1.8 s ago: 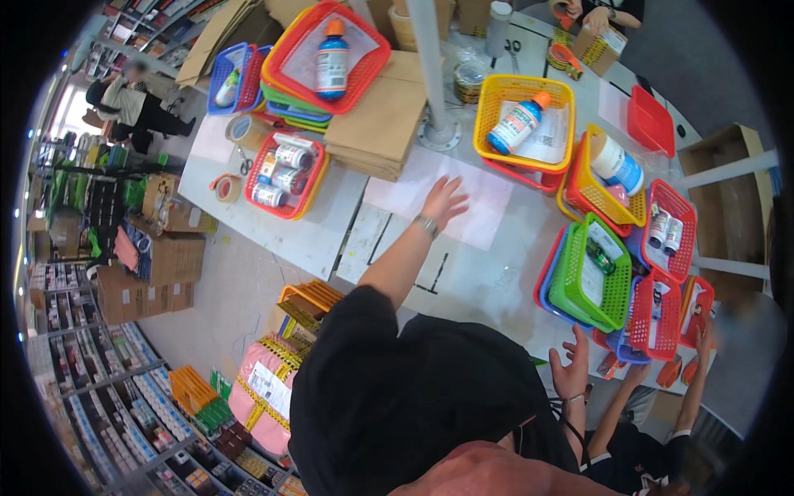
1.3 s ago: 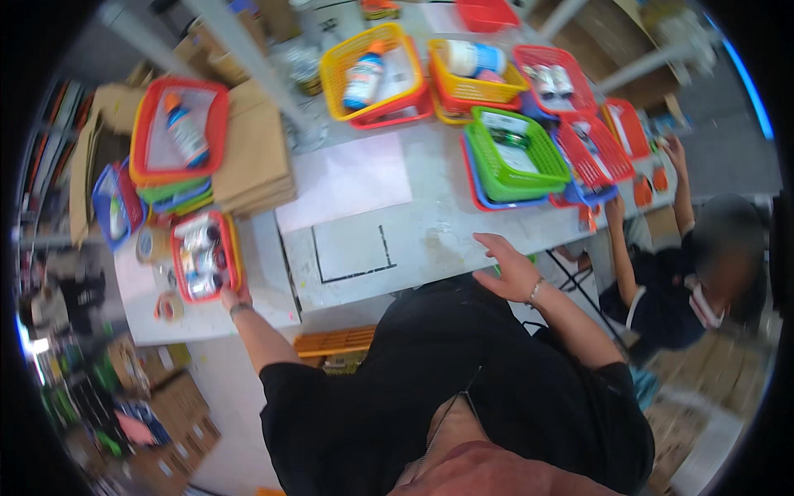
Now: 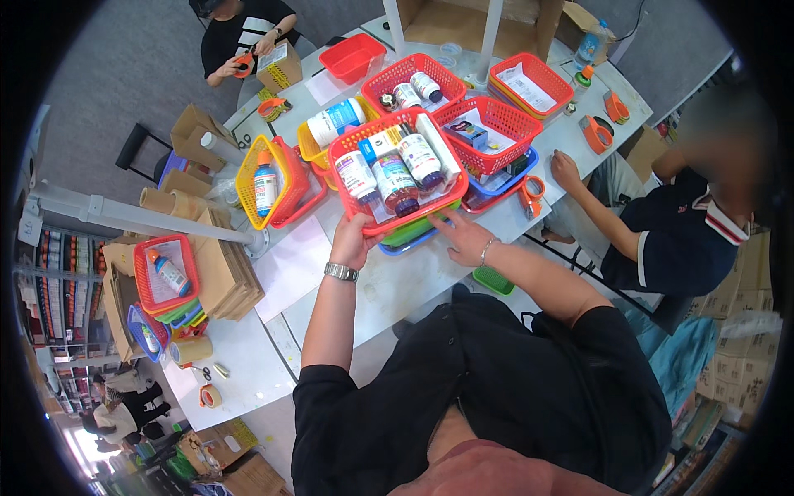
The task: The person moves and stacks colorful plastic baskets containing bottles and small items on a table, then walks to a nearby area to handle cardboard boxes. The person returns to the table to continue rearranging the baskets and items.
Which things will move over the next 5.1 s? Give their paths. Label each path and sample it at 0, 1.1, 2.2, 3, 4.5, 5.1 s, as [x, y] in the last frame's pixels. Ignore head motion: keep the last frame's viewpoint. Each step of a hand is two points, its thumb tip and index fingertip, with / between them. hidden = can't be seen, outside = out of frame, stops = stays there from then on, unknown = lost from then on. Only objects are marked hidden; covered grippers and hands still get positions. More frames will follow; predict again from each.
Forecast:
red-topped basket stack with blue bottle: [166, 274] [166, 274] [166, 274] [156, 276] [301, 271] [319, 226]
left hand: [368, 216]/[370, 207] [223, 331]/[234, 334] [215, 314]/[217, 316] [177, 307]/[173, 317] [316, 305]/[326, 291] [342, 271]/[332, 266]
right hand: [456, 250]/[434, 215] [348, 324]/[335, 307] [225, 318]/[206, 294] [178, 291]/[175, 285] [337, 299]/[322, 293] [389, 322]/[362, 294]

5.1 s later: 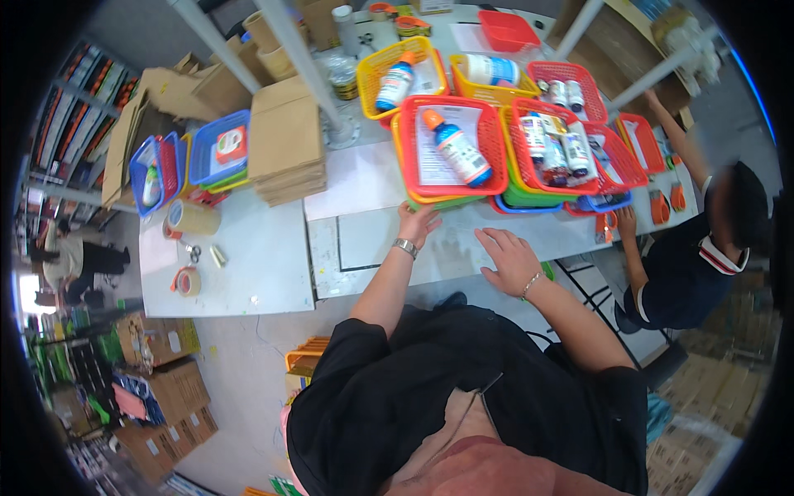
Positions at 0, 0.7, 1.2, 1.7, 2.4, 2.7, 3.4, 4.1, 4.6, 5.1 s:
red-topped basket stack with blue bottle: [450, 148] [463, 162] stops
blue basket with orange and white box: [223, 149] [222, 149] [203, 140] [184, 145] [340, 211] [382, 90] [572, 54] [562, 64] [601, 61] [622, 150]
green and yellow nested baskets with white bottle: [228, 184] [236, 182] [238, 149] [226, 151] [401, 230] [441, 123] [581, 100] [568, 74] stops
left hand: [430, 203]/[413, 195] [249, 178]/[247, 181] [233, 171]/[230, 167] [206, 185]/[213, 177] [315, 271]/[323, 249] [345, 164]/[353, 147] [542, 62]/[540, 62] [557, 86]/[558, 74] [584, 89]/[591, 87] [597, 144]/[606, 153]
right hand: [489, 270]/[480, 231] [412, 263]/[407, 222] [398, 267]/[395, 229] [405, 285]/[404, 248] [513, 327]/[517, 294] [544, 339]/[552, 309] [556, 341]/[572, 324] [559, 332]/[572, 316] [558, 339]/[573, 326] [561, 343]/[576, 330]

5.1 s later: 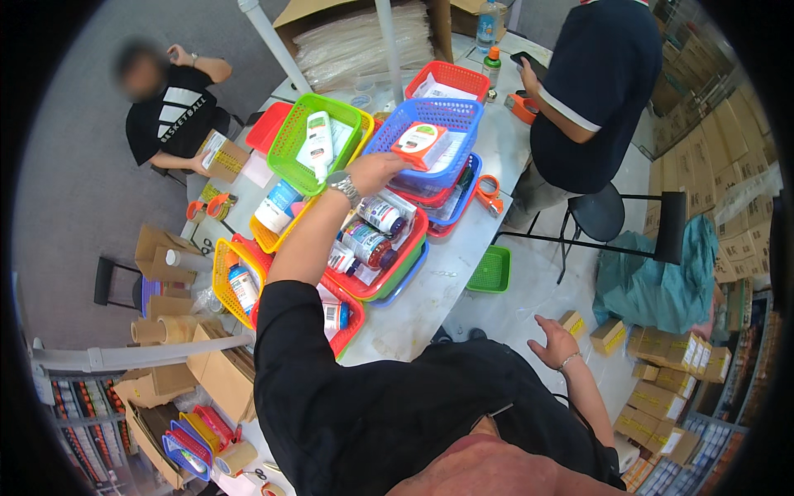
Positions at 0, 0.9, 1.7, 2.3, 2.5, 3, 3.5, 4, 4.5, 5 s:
large cardboard parcel with yellow tape and SPX label: [222, 157] [222, 157] [186, 153] [151, 164] [161, 134] [591, 341] [661, 397] [705, 389] [714, 354] [713, 356]
left hand: [393, 173]/[409, 168] [176, 218]/[195, 194] [179, 210]/[189, 183] [178, 188]/[181, 176] [202, 155]/[205, 133] [648, 353]/[646, 349] [666, 382]/[653, 392] [702, 386]/[695, 385] [713, 362]/[707, 353] [690, 371]/[698, 358]
right hand: [531, 344]/[538, 317] [531, 337]/[536, 307] [531, 316]/[541, 283] [544, 334]/[556, 305] [560, 333]/[578, 298] [661, 403]/[664, 378] [661, 434]/[658, 426] [703, 415]/[707, 413] [676, 448]/[677, 445] [663, 446]/[665, 440]

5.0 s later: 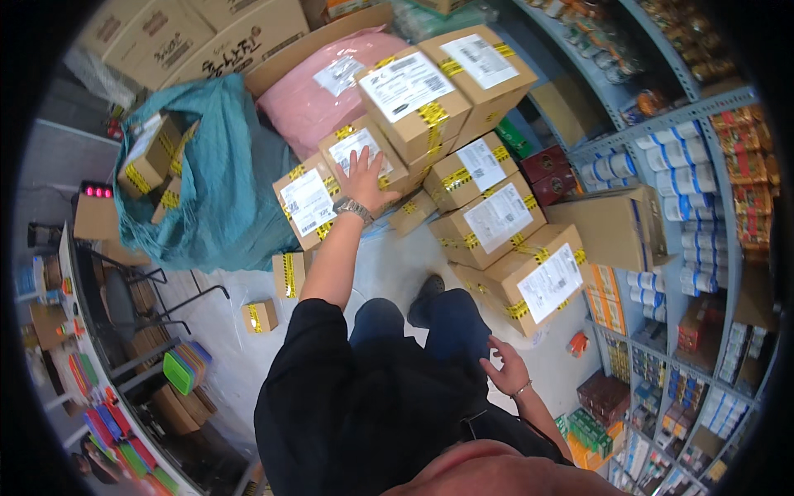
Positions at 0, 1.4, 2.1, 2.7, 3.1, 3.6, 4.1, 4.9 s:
medium cardboard parcel with yellow tape: [290, 274] [290, 274] [300, 270] [255, 240] [356, 174] [362, 156] [361, 141] [361, 141]
left hand: [394, 188]/[380, 152] [324, 246]/[285, 230] [303, 275]/[280, 270] [246, 270]/[256, 242] [341, 206]/[298, 170] [376, 186]/[339, 147] [336, 215]/[311, 187] [326, 333]/[315, 328]

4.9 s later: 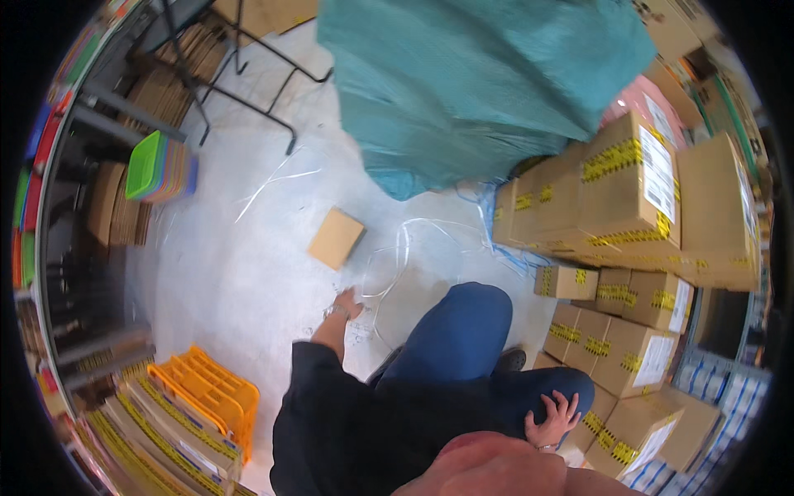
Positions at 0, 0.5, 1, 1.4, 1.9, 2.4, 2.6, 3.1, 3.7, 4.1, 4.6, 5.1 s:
small cardboard parcel with yellow tape: [336, 238] [506, 281] [636, 423] [590, 437] hidden hidden hidden hidden hidden hidden hidden hidden
left hand: [363, 305]/[351, 287] [436, 265]/[423, 256] [470, 287]/[469, 272] [554, 387]/[550, 373] outside/[451, 493] [218, 440]/[237, 438] [146, 421]/[161, 425] [61, 384]/[68, 382] unknown
right hand: [532, 416]/[544, 400] [527, 430]/[537, 420] outside outside outside unknown

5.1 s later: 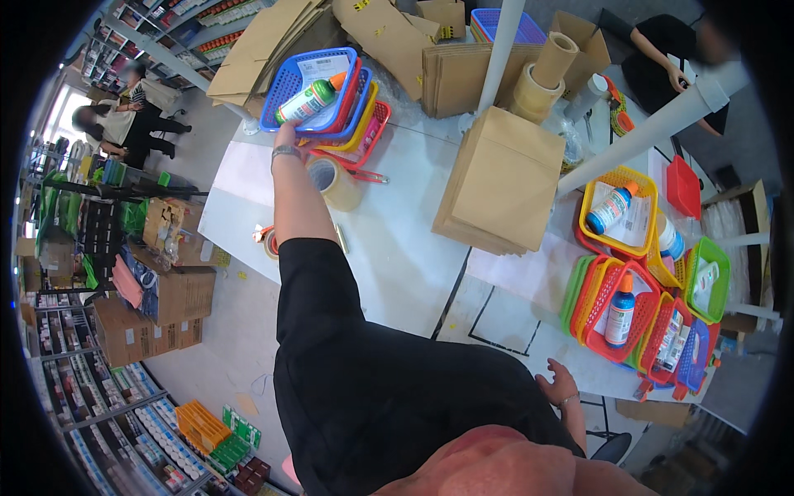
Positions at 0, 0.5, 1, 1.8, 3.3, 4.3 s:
blue and red nested baskets with green bottle: [311, 93] [285, 70] [291, 148] [640, 441] [633, 268] [601, 176]
blue basket with slim white box: [357, 107] [345, 68] [388, 169] [615, 466] [604, 330] [606, 223]
left hand: [299, 122]/[301, 123] [293, 101]/[300, 98] [287, 208]/[290, 195] [621, 431]/[628, 423] [598, 266]/[599, 247] [565, 177]/[555, 172]
right hand: [537, 379]/[551, 361] [524, 396]/[540, 380] [525, 405]/[538, 387] [556, 475]/[565, 467] [561, 441]/[572, 428] [550, 444]/[561, 435]

